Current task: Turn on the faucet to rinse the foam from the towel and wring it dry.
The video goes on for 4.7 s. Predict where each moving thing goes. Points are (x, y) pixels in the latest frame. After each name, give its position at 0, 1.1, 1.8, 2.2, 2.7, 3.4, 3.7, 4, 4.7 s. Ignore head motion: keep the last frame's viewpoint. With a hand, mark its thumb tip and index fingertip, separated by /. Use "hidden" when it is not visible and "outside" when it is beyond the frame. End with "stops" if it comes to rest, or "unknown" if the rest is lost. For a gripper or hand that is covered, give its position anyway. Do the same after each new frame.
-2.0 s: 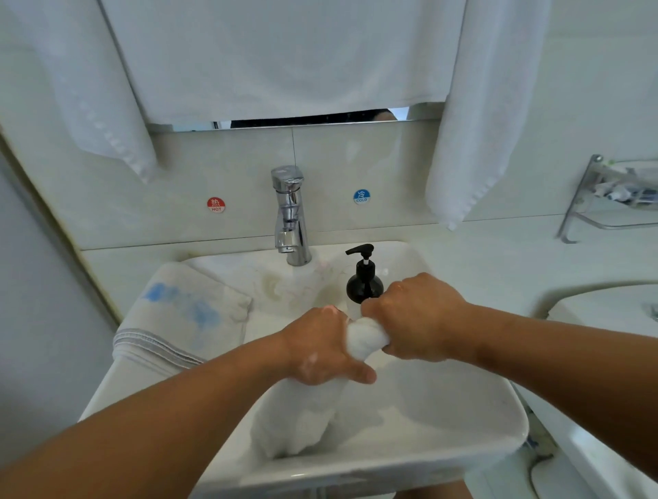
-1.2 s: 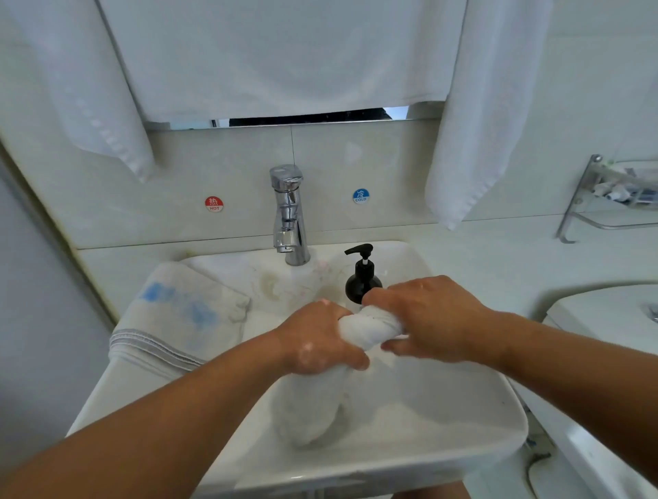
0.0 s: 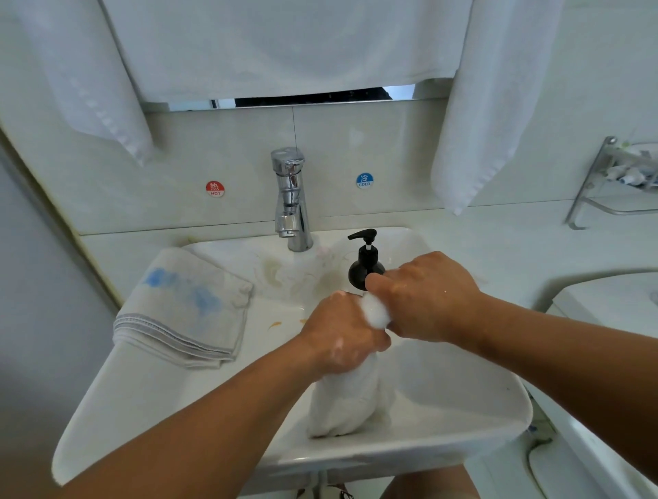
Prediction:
plain white towel: (370, 314) (378, 337) (371, 330) (367, 318) (365, 344) (360, 326) (363, 310) (356, 331) (355, 318)
left hand: (386, 338)/(376, 330) (378, 352)/(370, 336) (386, 367)/(376, 339) (360, 323)/(367, 303) (362, 365)/(357, 355) (362, 353)/(355, 336) (354, 318)/(356, 306) (351, 330)/(345, 330) (363, 340)/(357, 322)
right hand: (402, 321)/(387, 293) (381, 335)/(378, 320) (389, 320)/(386, 307) (376, 357)/(372, 330) (369, 342)/(368, 327) (383, 324)/(379, 308) (363, 345)/(377, 320) (364, 342)/(371, 327) (379, 322)/(378, 308)

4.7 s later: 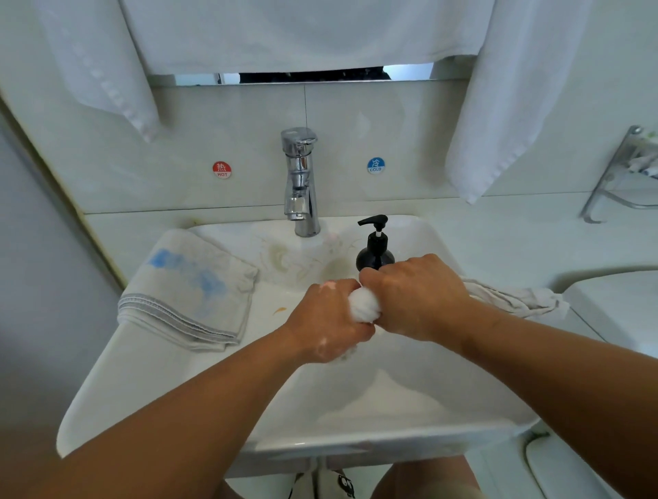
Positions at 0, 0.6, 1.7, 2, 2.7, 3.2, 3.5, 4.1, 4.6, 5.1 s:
plain white towel: (363, 305) (363, 315) (363, 306) (360, 307) (360, 317) (360, 310) (358, 308) (376, 265) (321, 191) (307, 202)
left hand: (370, 327)/(364, 309) (355, 313)/(356, 303) (354, 318)/(355, 305) (352, 305)/(352, 290) (355, 312)/(350, 318) (355, 325)/(354, 321) (354, 323)/(352, 318) (379, 305)/(359, 254) (340, 219)/(318, 186) (297, 123)/(315, 118)
right hand: (387, 310)/(387, 295) (374, 346)/(377, 323) (374, 323)/(367, 293) (369, 350)/(369, 326) (365, 308)/(369, 303) (369, 305)/(371, 298) (366, 305)/(370, 297) (405, 266)/(396, 234) (337, 153)/(344, 106) (320, 92)/(312, 102)

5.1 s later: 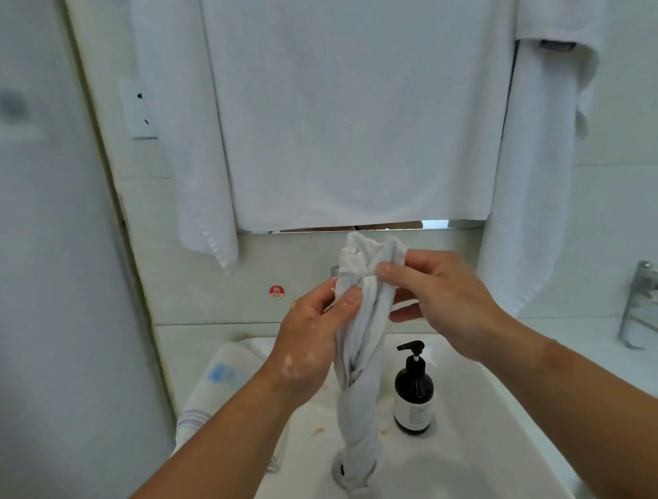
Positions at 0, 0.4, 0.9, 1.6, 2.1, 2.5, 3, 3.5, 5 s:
plain white towel: (362, 345) (372, 331) (381, 316) (384, 305) (390, 330) (354, 292) (359, 322) (372, 338) (370, 344)
left hand: (357, 286)/(367, 276) (336, 252)/(362, 261) (323, 266)/(337, 260) (311, 274)/(325, 281) (281, 319)/(258, 309) (243, 227)/(254, 235) (307, 288)/(322, 284) (257, 263)/(273, 264) (265, 300)/(253, 309)
right hand: (373, 265)/(367, 270) (401, 251)/(389, 265) (442, 223)/(427, 242) (477, 209)/(465, 236) (503, 227)/(494, 255) (461, 193)/(440, 207) (384, 299)/(398, 276) (471, 274)/(460, 266) (486, 296)/(476, 292)

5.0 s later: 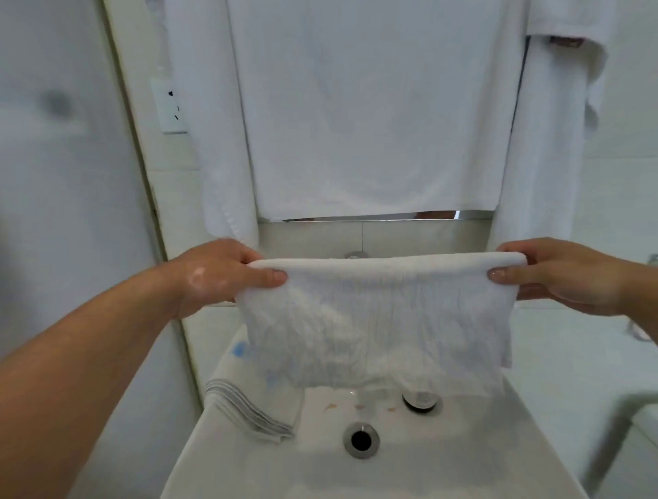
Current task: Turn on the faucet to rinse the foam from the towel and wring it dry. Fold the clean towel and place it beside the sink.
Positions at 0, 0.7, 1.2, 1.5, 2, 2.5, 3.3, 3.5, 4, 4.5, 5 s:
plain white towel: (380, 321) (390, 369) (400, 380) (425, 381) (423, 370) (543, 452) (485, 355) (487, 360) (459, 349) stops
blue-stained striped towel: (252, 391) (252, 391) (252, 391) (252, 391) (252, 391) (252, 391) (252, 391) (252, 391) (252, 391) (252, 391) (190, 318)
left hand: (286, 279)/(276, 287) (336, 300)/(323, 318) (370, 355)/(378, 328) (384, 386)/(386, 366) (362, 305)/(393, 311) (480, 425)/(448, 362) (507, 369)/(482, 351) (510, 380)/(477, 361) (301, 412)/(302, 402) (220, 334)/(237, 322) (232, 328)/(238, 329)
right hand: (489, 279)/(481, 277) (425, 287)/(437, 303) (406, 333)/(413, 325) (440, 323)/(434, 321) (464, 294)/(465, 303) (576, 433)/(543, 368) (496, 362)/(498, 342) (498, 375)/(507, 354) (345, 446)/(346, 410) (280, 354)/(282, 338) (265, 339)/(270, 336)

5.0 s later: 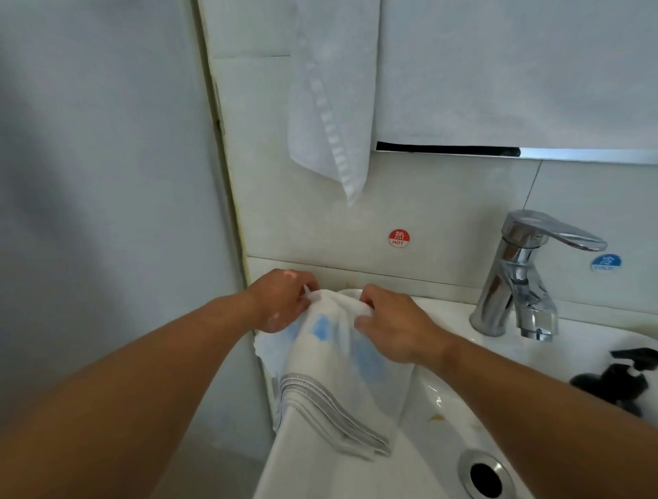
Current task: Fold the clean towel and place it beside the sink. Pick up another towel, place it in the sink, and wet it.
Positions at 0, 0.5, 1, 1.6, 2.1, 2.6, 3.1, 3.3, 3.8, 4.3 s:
blue-stained striped towel: (339, 365) (366, 370) outside outside outside outside outside outside outside outside
chrome faucet lever: (550, 228) (550, 228) (550, 228) (550, 228) (550, 228) (543, 215) (548, 212) stops
left hand: (310, 295)/(315, 295) (307, 265)/(312, 272) (504, 445)/(492, 459) (375, 421)/(393, 395) (409, 425)/(409, 419) (392, 420)/(406, 414) (387, 421)/(406, 415) (388, 422)/(407, 414) (395, 426)/(407, 412) (398, 418)/(401, 401)
right hand: (355, 317)/(362, 314) (407, 316)/(415, 315) outside outside/(610, 458) (614, 280)/(636, 218) (563, 208)/(552, 209) (577, 486)/(570, 462) outside/(591, 494) outside/(620, 489) (645, 477)/(621, 464)

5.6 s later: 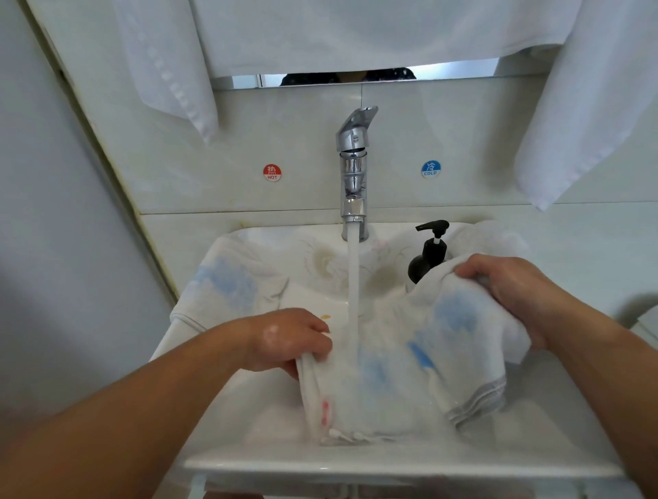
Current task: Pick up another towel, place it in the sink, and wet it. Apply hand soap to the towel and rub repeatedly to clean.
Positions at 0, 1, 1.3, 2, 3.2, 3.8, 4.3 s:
blue-stained striped towel: (411, 360) (271, 342) (315, 358) (398, 373) (358, 380) stops
left hand: (322, 355)/(330, 360) (224, 241)/(231, 241) (245, 284)/(258, 283) (287, 359)/(294, 343) (267, 337)/(286, 332) (267, 339)/(293, 336) (267, 333)/(294, 332)
right hand: (453, 272)/(453, 284) (359, 379)/(358, 401) (410, 373)/(422, 398) (462, 292)/(473, 312) (458, 344)/(436, 325) (384, 155)/(384, 88) (402, 191)/(396, 136)

